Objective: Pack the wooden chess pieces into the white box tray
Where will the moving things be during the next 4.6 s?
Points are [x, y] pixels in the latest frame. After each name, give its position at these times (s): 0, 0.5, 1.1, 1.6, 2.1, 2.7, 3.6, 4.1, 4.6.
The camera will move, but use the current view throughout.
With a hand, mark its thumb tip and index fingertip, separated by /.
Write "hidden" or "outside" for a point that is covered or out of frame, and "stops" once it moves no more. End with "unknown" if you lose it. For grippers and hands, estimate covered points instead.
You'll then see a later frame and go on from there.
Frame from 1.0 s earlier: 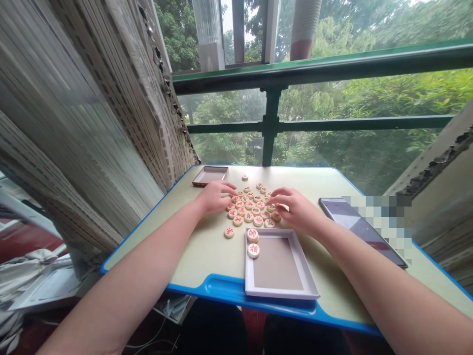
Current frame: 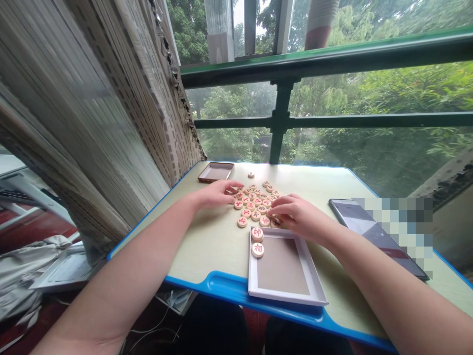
left hand: [234, 201]/[245, 188] [241, 201]/[249, 196] [238, 195]/[244, 197] [241, 196]/[250, 198] [247, 201]/[257, 205] [251, 202]/[256, 206] [233, 191]/[242, 191] [228, 187]/[237, 185] [227, 190]/[240, 187]
right hand: [282, 214]/[266, 217] [284, 210]/[270, 210] [291, 206]/[285, 208] [293, 212]/[287, 211] [296, 206]/[292, 205] [293, 207]/[289, 207] [299, 207]/[290, 207] stops

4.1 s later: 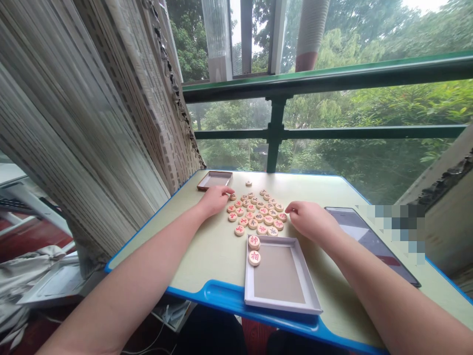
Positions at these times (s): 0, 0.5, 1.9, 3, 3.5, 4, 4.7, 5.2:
round wooden chess piece with red cannon character: hidden hidden hidden hidden [273, 220] [280, 213] [254, 244] [253, 254]
left hand: [226, 196]/[235, 194] [225, 199]/[238, 196] [245, 212]/[245, 206] [241, 209]/[244, 204] [236, 204]/[243, 203] [237, 201]/[242, 202] [239, 202]/[243, 199] [239, 202]/[240, 196]
right hand: [294, 214]/[286, 215] [293, 212]/[286, 214] [281, 218]/[276, 221] [267, 229]/[263, 228] [277, 218]/[269, 221] [283, 218]/[277, 216] [256, 254]/[248, 247] [257, 260]/[254, 258]

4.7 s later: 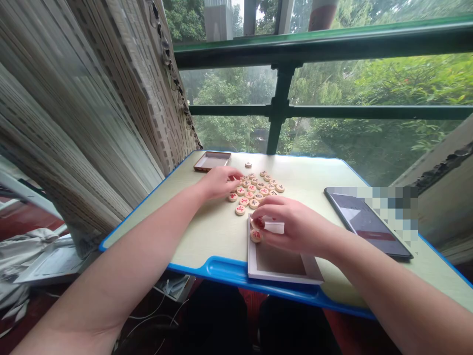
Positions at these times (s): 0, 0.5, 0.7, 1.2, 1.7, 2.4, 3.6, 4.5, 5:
round wooden chess piece with red cannon character: [257, 223] [256, 233] [257, 232] [257, 230] [264, 226] stops
left hand: [241, 183]/[244, 180] [240, 183]/[241, 176] [240, 182]/[240, 177] [238, 183]/[238, 179] [233, 179]/[236, 181] [229, 176]/[231, 179] [253, 187]/[260, 194] [246, 186]/[254, 190] [253, 174]/[248, 177]
right hand: [261, 232]/[252, 225] [261, 237]/[257, 236] [263, 239]/[255, 229] [264, 239]/[254, 226] [291, 195]/[275, 191] [280, 201]/[267, 202] [282, 196]/[272, 199] [276, 213]/[275, 213] [276, 201]/[275, 205]

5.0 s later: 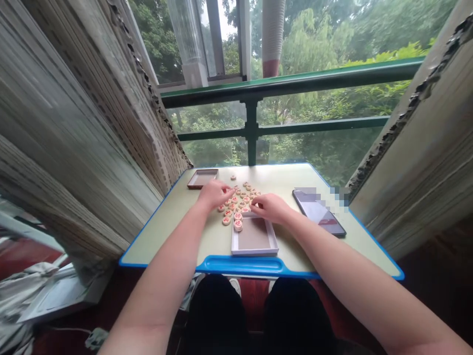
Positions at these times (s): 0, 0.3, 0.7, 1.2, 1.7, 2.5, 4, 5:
white box tray: [253, 235] [253, 235] [253, 235] [251, 232] [250, 229] [256, 222] stops
round wooden chess piece with red character: hidden hidden hidden [236, 196] [235, 196] [242, 193] [241, 220] [239, 221]
round wooden chess piece with red cannon character: hidden hidden hidden hidden hidden [238, 196] [235, 218] [233, 216]
left hand: [234, 187]/[232, 189] [234, 195]/[233, 195] [233, 191]/[233, 195] [238, 196]/[238, 196] [238, 196]/[240, 195] [245, 195]/[248, 184] [242, 224]/[242, 226] [241, 220]/[238, 222]

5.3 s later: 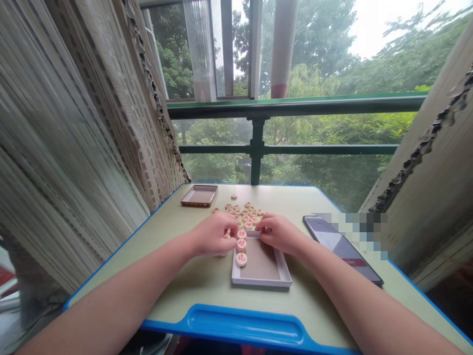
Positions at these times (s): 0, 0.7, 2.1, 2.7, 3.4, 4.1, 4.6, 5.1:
white box tray: [261, 260] [260, 270] [258, 277] stops
round wooden chess piece with red cannon character: [228, 235] [238, 248] [237, 274] stops
round wooden chess piece with red chariot character: hidden hidden hidden hidden [255, 232] [250, 221] [248, 232] [238, 268]
left hand: [234, 239]/[232, 241] [240, 254]/[241, 251] [217, 205]/[217, 212] [224, 214]/[228, 216] [233, 218]/[237, 222] [250, 222]/[250, 225] [239, 209]/[239, 216] [237, 231]/[233, 233]
right hand: [265, 233]/[256, 234] [264, 240]/[257, 240] [268, 245]/[262, 247] [250, 232]/[243, 230] [254, 233]/[254, 232] [251, 226]/[248, 212] [252, 238]/[246, 231] [243, 278]/[234, 272]

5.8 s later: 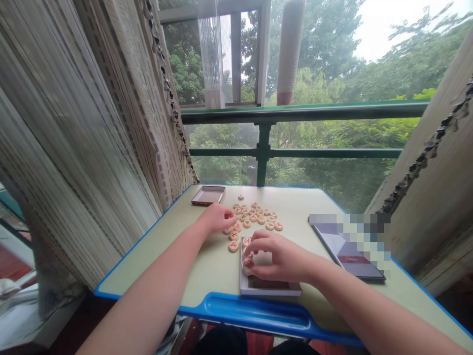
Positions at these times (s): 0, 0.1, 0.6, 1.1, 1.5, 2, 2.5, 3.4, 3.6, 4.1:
left hand: [237, 217]/[229, 224] [235, 215]/[228, 223] [229, 211]/[229, 216] [222, 206]/[226, 206] [217, 211]/[227, 209] [217, 212]/[227, 208] [220, 208]/[226, 208] [228, 212]/[233, 210] [225, 212]/[232, 212] [214, 210]/[224, 210]
right hand: [254, 264]/[247, 258] [256, 245]/[251, 242] [267, 223]/[264, 227] [268, 222]/[264, 225] [267, 223]/[263, 226] [278, 214]/[270, 213] [289, 216]/[280, 204] [278, 217]/[274, 217] [272, 219]/[269, 218] [266, 226]/[259, 228]

